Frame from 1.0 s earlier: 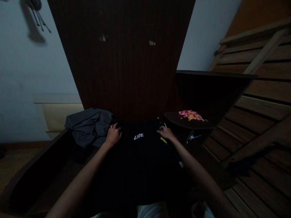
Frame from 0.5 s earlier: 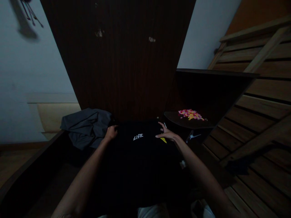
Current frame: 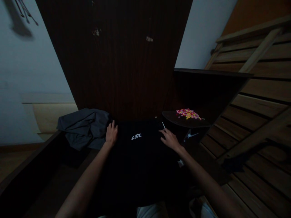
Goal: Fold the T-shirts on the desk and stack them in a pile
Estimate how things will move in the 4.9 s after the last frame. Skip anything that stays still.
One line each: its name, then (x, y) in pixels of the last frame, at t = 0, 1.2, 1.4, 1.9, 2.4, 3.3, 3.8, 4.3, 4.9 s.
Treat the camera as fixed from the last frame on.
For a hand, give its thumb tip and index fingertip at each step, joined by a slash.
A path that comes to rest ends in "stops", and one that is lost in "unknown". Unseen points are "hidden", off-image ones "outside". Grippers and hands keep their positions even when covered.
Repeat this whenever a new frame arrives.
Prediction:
black T-shirt with white lettering and yellow print: (135, 165) (136, 164) (136, 164) (137, 164) (137, 164) (137, 164) (137, 165) (138, 169) (139, 170)
left hand: (116, 132)/(119, 127) (128, 134)/(126, 130) (128, 135)/(125, 130) (128, 135)/(126, 129) (121, 130)/(121, 129) (114, 128)/(116, 125) (117, 132)/(119, 129) (113, 135)/(115, 128) (116, 128)/(115, 123)
right hand: (163, 138)/(159, 132) (157, 131)/(158, 131) (158, 129)/(159, 131) (158, 143)/(158, 132) (154, 141)/(157, 133) (159, 128)/(159, 124) (157, 137)/(162, 135) unknown

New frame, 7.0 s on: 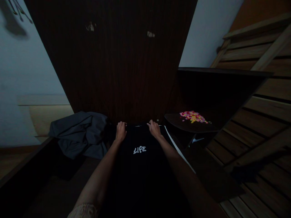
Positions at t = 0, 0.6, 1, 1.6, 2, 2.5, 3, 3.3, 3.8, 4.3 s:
left hand: (124, 126)/(127, 125) (129, 127)/(129, 126) (128, 126)/(126, 125) (127, 133)/(127, 131) (120, 138)/(118, 132) (112, 139)/(111, 134) (113, 138)/(111, 131) (112, 139)/(113, 132) stops
right hand: (148, 124)/(149, 124) (147, 126)/(146, 124) (147, 126)/(147, 125) (149, 127)/(149, 129) (154, 134)/(156, 130) (159, 134)/(162, 132) (159, 132)/(162, 132) (159, 136)/(161, 132) (165, 141)/(162, 128) (168, 143)/(164, 131)

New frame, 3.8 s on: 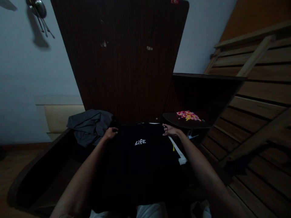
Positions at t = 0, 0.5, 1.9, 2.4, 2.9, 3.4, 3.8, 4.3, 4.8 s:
left hand: (116, 133)/(118, 131) (116, 134)/(118, 130) (123, 130)/(126, 122) (138, 131)/(137, 124) (141, 129)/(140, 125) (139, 127)/(142, 122) (138, 122)/(137, 117) (140, 126)/(136, 122) (143, 131)/(140, 133)
right hand: (163, 136)/(161, 126) (165, 138)/(162, 128) (151, 123)/(150, 124) (139, 126)/(136, 127) (139, 121)/(135, 125) (143, 122)/(137, 114) (142, 119)/(139, 118) (137, 114)/(138, 115) (138, 109)/(138, 109)

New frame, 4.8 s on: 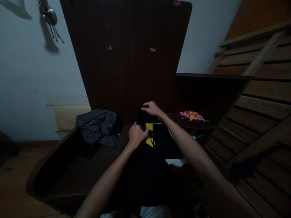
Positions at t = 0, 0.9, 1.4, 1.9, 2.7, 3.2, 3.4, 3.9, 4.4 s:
black T-shirt with white lettering and yellow print: (142, 161) (138, 155) (131, 134) (139, 136) (139, 137) (137, 130) (136, 123) (135, 127) (145, 143)
left hand: (147, 131)/(143, 132) (139, 129)/(139, 134) (125, 109)/(127, 110) (138, 127)/(140, 128) (141, 130)/(138, 130) (131, 127)/(132, 128) unknown
right hand: (141, 109)/(141, 109) (152, 98)/(151, 99) (160, 88)/(160, 90) (160, 89)/(160, 90) (161, 89)/(161, 91) (167, 87)/(168, 88) (169, 86)/(169, 88) (169, 90)/(169, 92) (168, 95)/(169, 97)

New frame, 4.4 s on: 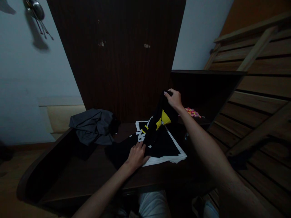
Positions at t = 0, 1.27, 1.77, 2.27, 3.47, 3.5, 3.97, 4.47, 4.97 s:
black T-shirt with white lettering and yellow print: (142, 141) (129, 150) (127, 151) (125, 145) (124, 144) (124, 144) (125, 149) stops
left hand: (149, 156)/(145, 149) (107, 146)/(105, 147) (94, 152)/(93, 150) unknown
right hand: (164, 92)/(165, 94) (161, 123)/(161, 123) (159, 124)/(160, 124) (159, 124)/(161, 128) (164, 129)/(165, 125) (165, 129)/(165, 126) (162, 129)/(163, 128) (165, 130)/(164, 129) (166, 128)/(166, 126)

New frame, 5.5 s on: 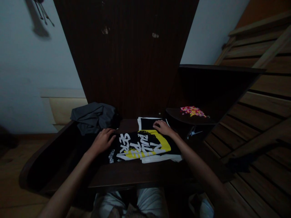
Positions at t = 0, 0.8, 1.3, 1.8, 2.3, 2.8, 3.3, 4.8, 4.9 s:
right hand: (155, 127)/(154, 127) (154, 127)/(153, 129) (158, 130)/(157, 129) (158, 129)/(155, 128) (157, 128)/(156, 128) (157, 126)/(156, 126) (157, 125)/(156, 126) (160, 150)/(158, 151) (159, 150)/(157, 150)

